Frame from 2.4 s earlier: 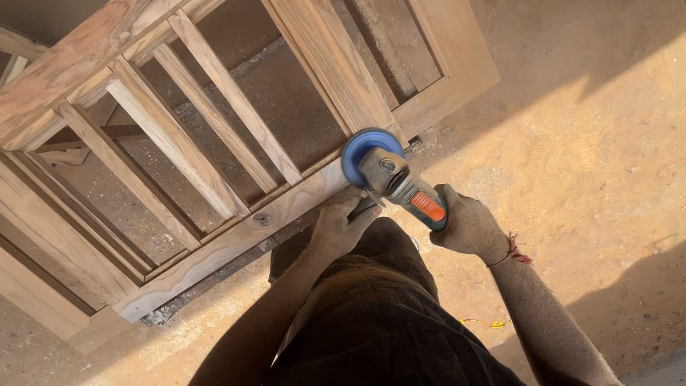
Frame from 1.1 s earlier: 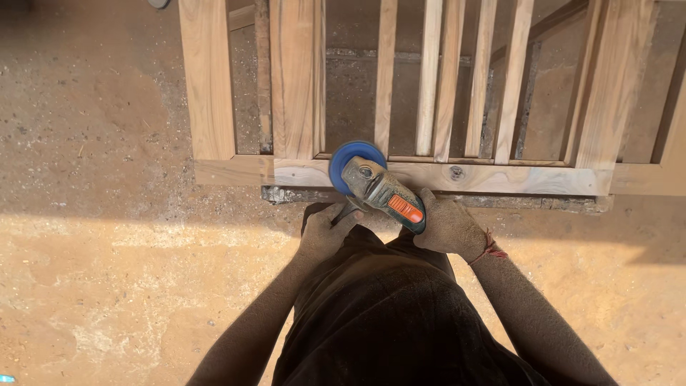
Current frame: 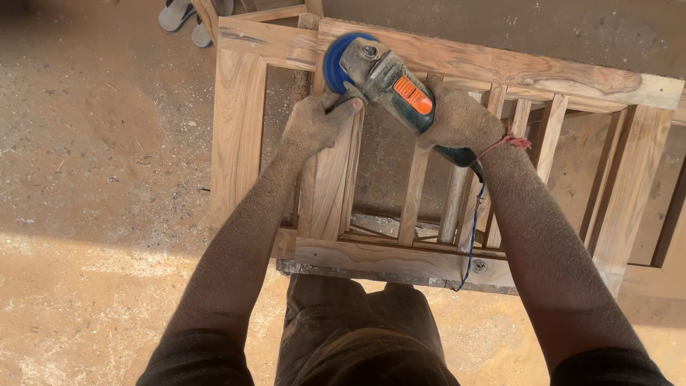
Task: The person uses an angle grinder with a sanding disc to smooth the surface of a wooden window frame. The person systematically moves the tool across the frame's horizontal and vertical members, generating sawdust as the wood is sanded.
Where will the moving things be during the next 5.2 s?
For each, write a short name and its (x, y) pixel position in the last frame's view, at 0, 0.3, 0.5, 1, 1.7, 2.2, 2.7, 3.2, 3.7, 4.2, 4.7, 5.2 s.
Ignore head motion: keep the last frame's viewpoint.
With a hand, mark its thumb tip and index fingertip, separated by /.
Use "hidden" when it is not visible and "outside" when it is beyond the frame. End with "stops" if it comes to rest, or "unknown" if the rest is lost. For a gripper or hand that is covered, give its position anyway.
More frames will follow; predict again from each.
angle grinder with blue sanding disc: (384, 77) (388, 30) (366, 95) (291, 226) (341, 93) (376, 34) (422, 56) (503, 103) (592, 146) (532, 133) (377, 70) (362, 61)
left hand: (361, 102)/(348, 108) (357, 52)/(340, 58) (341, 122)/(332, 125) (287, 262)/(290, 259) (324, 131)/(325, 142) (348, 62)/(341, 88) (402, 82)/(389, 93) (486, 122)/(468, 125) (576, 156)/(537, 158) (508, 136)/(481, 130) (350, 90)/(336, 97) (334, 87)/(321, 109)
right hand: (427, 152)/(434, 96) (421, 116)/(434, 61) (413, 167)/(417, 117) (359, 257)/(341, 215) (410, 140)/(397, 92) (430, 104)/(429, 55) (473, 130)/(475, 84) (531, 181)/(539, 138) (587, 225)/(601, 195) (522, 204)/(544, 173) (406, 148)/(420, 106) (409, 135)/(418, 98)

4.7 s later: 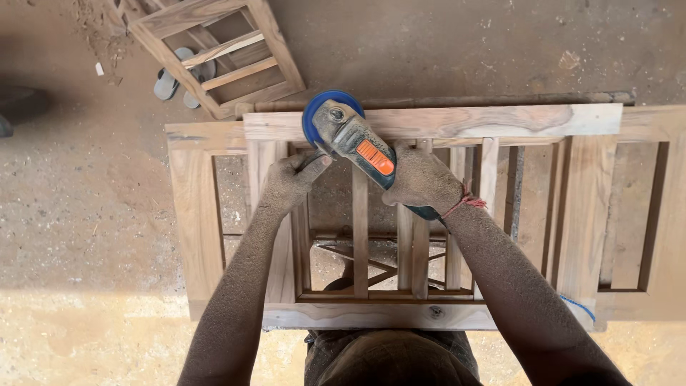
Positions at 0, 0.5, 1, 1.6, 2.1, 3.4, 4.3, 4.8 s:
angle grinder with blue sanding disc: (350, 136) (334, 135) (480, 169) (577, 203) (581, 254) (545, 295) (559, 267) (528, 337)
left hand: (329, 161)/(321, 162) (313, 164)/(308, 178) (450, 191)/(425, 201) (553, 216)/(522, 212) (565, 264)/(522, 260) (527, 290)/(494, 268) (542, 265)/(512, 253) (523, 347)/(505, 323)
right hand: (388, 204)/(398, 158) (386, 197)/(392, 158) (503, 243)/(522, 190) (575, 278)/(598, 238) (571, 323)/(592, 289) (512, 351)/(556, 324) (535, 334)/(570, 301) outside/(534, 368)

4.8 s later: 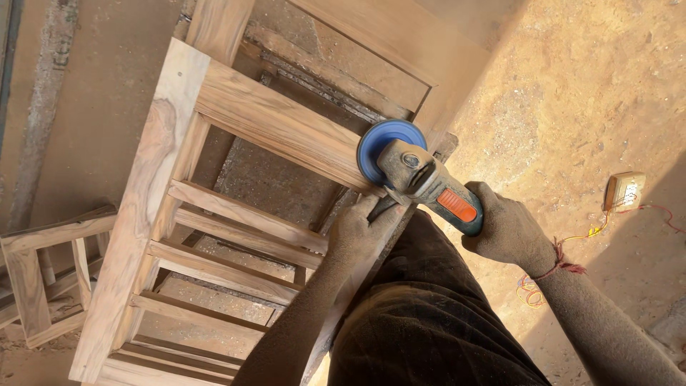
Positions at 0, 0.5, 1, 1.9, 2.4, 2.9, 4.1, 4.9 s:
angle grinder with blue sanding disc: (423, 179) (434, 193) (231, 39) (452, 189) (485, 187) (346, 268) (392, 285) (544, 151)
left hand: (404, 210)/(389, 196) (411, 217)/(387, 205) (219, 92)/(230, 108) (435, 229)/(420, 218) (463, 223)/(439, 226) (336, 306)/(331, 293) (392, 330)/(388, 315) (516, 207)/(492, 190)
right hand: (468, 233)/(467, 190) (464, 249)/(469, 201) (334, 107)/(313, 40) (503, 236)/(496, 190) (517, 246)/(519, 201) (406, 299)/(382, 257) (463, 305)/(436, 265) (599, 216)/(595, 156)

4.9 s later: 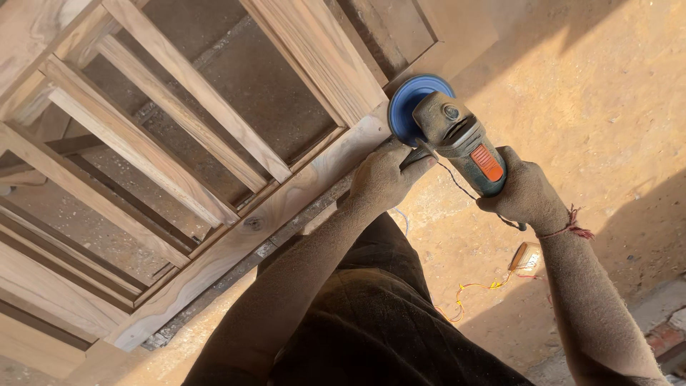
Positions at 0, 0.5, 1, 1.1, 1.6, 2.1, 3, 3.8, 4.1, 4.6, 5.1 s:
angle grinder with blue sanding disc: (459, 135) (400, 142) (329, 174) (313, 175) (158, 255) (45, 202) outside outside outside outside (102, 266)
left hand: (428, 164)/(415, 154) (377, 164)/(358, 161) (309, 202)/(304, 197) (291, 209)/(288, 205) (164, 290)/(170, 276) (59, 242)/(80, 225) outside/(1, 169) (11, 237)/(46, 221) outside outside (129, 285)/(153, 266)
right hand: (478, 203)/(488, 157) (429, 211)/(438, 169) (380, 230)/(383, 182) (364, 235)/(364, 185) (227, 271)/(202, 227) (121, 204)/(86, 163) (0, 104)/outside outside outside outside (61, 233)/(45, 221)

